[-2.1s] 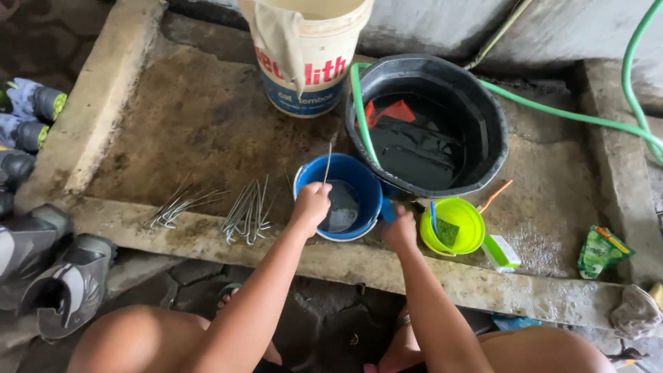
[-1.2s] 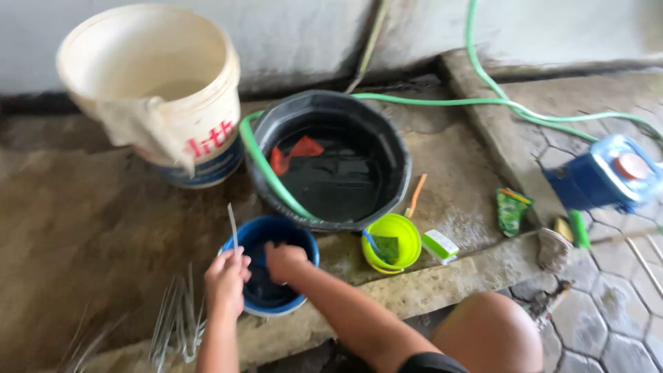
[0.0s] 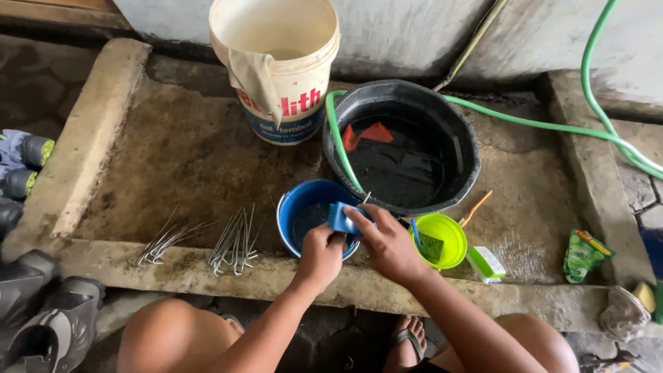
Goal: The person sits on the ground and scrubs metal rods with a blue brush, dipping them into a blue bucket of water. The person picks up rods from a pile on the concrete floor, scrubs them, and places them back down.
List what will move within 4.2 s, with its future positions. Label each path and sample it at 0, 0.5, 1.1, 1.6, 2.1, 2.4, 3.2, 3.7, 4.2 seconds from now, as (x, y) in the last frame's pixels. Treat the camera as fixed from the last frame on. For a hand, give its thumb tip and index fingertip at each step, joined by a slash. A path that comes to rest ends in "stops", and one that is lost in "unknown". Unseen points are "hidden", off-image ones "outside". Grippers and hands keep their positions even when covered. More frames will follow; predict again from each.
blue scrub brush: (345, 218) (349, 211) (381, 195) (368, 197) (377, 191) (348, 213) (359, 198) (356, 196) (352, 203)
hooked metal rod: (357, 209) (341, 222) (347, 209) (339, 208) (339, 205) (340, 216) stops
left hand: (343, 233)/(351, 238) (333, 231)/(342, 229) (334, 231)/(344, 226) (335, 241)/(341, 216) (329, 223)/(337, 217) (336, 231)/(341, 225) stops
right hand: (356, 236)/(348, 211) (361, 228)/(354, 200) (386, 216)/(389, 178) (378, 218)/(372, 182) (383, 212)/(381, 179) (358, 229)/(352, 204) (354, 219)/(370, 176) (351, 215)/(359, 176) (354, 223)/(364, 188)

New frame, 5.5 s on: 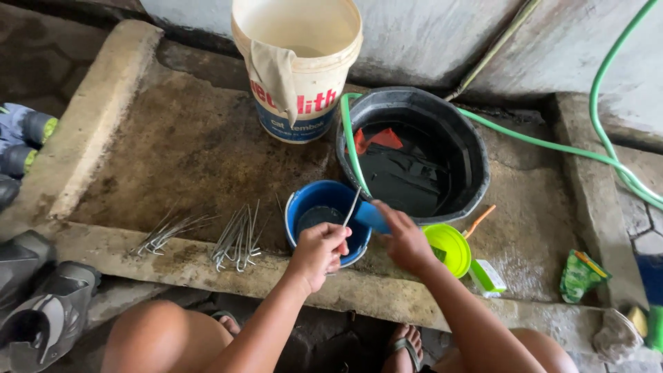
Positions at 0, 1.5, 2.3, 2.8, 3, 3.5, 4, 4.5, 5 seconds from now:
blue scrub brush: (372, 217) (375, 202) (381, 211) (375, 210) (363, 206) (369, 201) (387, 189) (364, 202) (398, 188)
hooked metal rod: (351, 209) (361, 232) (359, 211) (355, 211) (355, 224) (356, 224) (359, 218) (358, 221) (365, 235)
left hand: (346, 230)/(350, 231) (362, 241)/(354, 224) (357, 243)/(359, 238) (353, 244)/(354, 243) (353, 242)/(355, 245) (356, 247)/(358, 251) (358, 253)/(359, 252) (356, 248)/(357, 251) (358, 262)/(356, 267)
right hand: (378, 237)/(375, 203) (380, 217)/(380, 187) (387, 227)/(385, 203) (390, 226)/(383, 203) (372, 227)/(373, 198) (376, 218)/(377, 195) (389, 209)/(396, 182) (375, 220)/(375, 198) (401, 202)/(406, 175)

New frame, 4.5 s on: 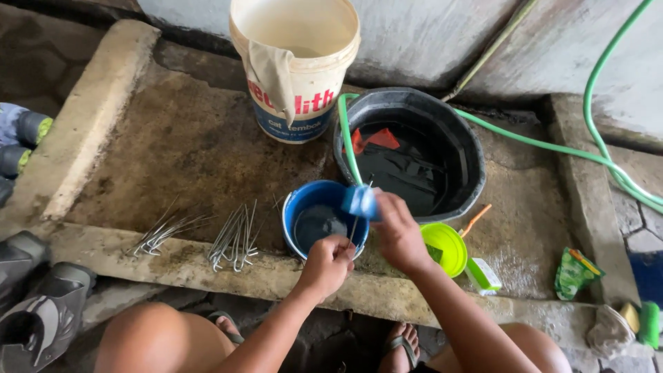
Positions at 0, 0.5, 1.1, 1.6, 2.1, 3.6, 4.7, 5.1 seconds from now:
blue scrub brush: (360, 202) (395, 188) (359, 217) (352, 217) (361, 222) (357, 217) (381, 204) (371, 213)
hooked metal rod: (355, 221) (362, 235) (353, 235) hidden hidden (343, 231) (353, 215) (353, 215)
left hand: (353, 248)/(354, 251) (355, 262)/(353, 267) (352, 235)/(362, 243) (341, 229)/(352, 240) (350, 233)/(359, 244) (344, 238)/(343, 242) (346, 230)/(355, 236) (342, 230)/(353, 236)
right hand: (372, 220)/(372, 198) (397, 201)/(403, 175) (368, 234)/(371, 201) (360, 232)/(363, 200) (370, 232)/(369, 203) (370, 226)/(367, 204) (387, 221)/(391, 195) (376, 230)/(378, 202)

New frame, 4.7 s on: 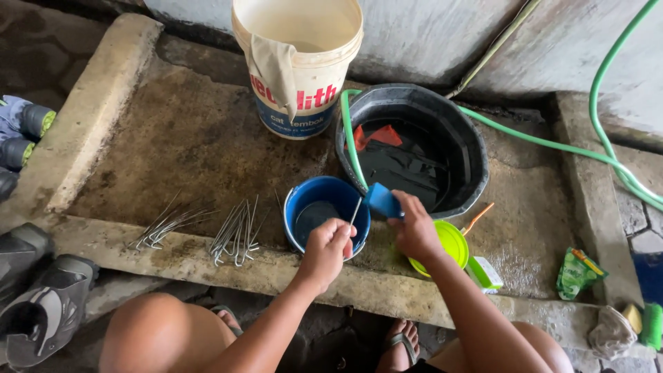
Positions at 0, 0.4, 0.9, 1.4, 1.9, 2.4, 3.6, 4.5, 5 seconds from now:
blue scrub brush: (383, 201) (373, 210) (379, 199) (372, 198) (380, 204) (386, 196) (344, 237) (364, 212) (353, 233)
hooked metal rod: (355, 212) (355, 212) (363, 232) (359, 238) (355, 207) (353, 196) (315, 192) (310, 197) (312, 191)
left hand: (347, 227)/(356, 233) (344, 227)/(354, 233) (362, 247)/(364, 252) (351, 249)/(354, 251) (347, 236)/(352, 236) (339, 232)/(350, 235) (339, 225)/(344, 221) (337, 219)/(340, 222) (335, 217)/(338, 220)
right hand: (389, 219)/(393, 193) (377, 227)/(380, 199) (384, 214)/(378, 196) (380, 223)/(389, 191) (385, 226)/(392, 200) (391, 217)/(399, 191) (350, 261)/(356, 227) (366, 240)/(378, 208) (359, 256)/(363, 223)

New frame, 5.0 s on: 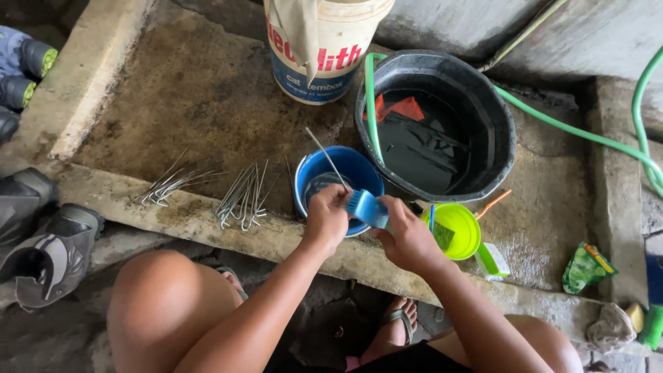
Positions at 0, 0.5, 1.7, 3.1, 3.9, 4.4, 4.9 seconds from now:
blue scrub brush: (368, 209) (385, 234) stops
hooked metal rod: (328, 161) (331, 180) hidden hidden hidden hidden hidden
hooked metal rod: hidden hidden (292, 195) (292, 195) (292, 195) (292, 195) (300, 221)
left hand: (350, 191)/(353, 194) (349, 214)/(347, 204) (361, 202)/(363, 198) (184, 217)/(184, 218) (196, 185)/(166, 150) (182, 172)/(181, 181) (185, 187)/(176, 183)
right hand: (371, 233)/(378, 199) (385, 245)/(395, 234) (406, 179)/(414, 177) (311, 240)/(309, 232) (323, 252)/(312, 231) (324, 249)/(316, 238) (310, 248)/(304, 246)

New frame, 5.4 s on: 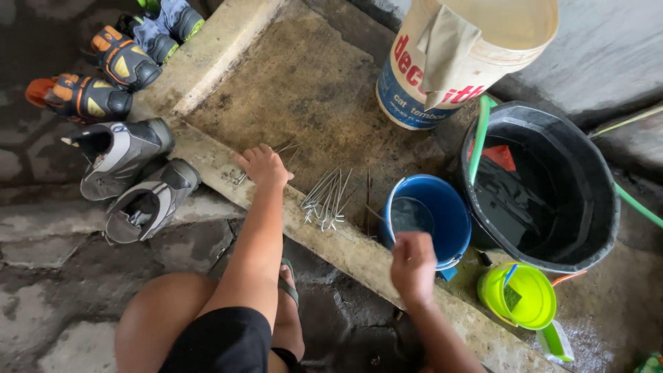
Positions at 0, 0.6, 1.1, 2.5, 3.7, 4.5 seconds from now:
blue scrub brush: (448, 274) (441, 267) (436, 263) (449, 194) (539, 238) (524, 238)
hooked metal rod: (380, 219) (445, 182) (415, 191) (445, 184) (484, 233) (485, 243)
left hand: (296, 176)/(262, 146) (460, 209)/(465, 206) (418, 214)/(418, 205) (431, 200)/(438, 204) (475, 248)/(471, 247) (484, 253)/(487, 255)
right hand: (403, 241)/(398, 242) (454, 230)/(452, 228) (426, 272)/(442, 260) (439, 213)/(455, 180) (526, 257)/(548, 223) (513, 252)/(531, 223)

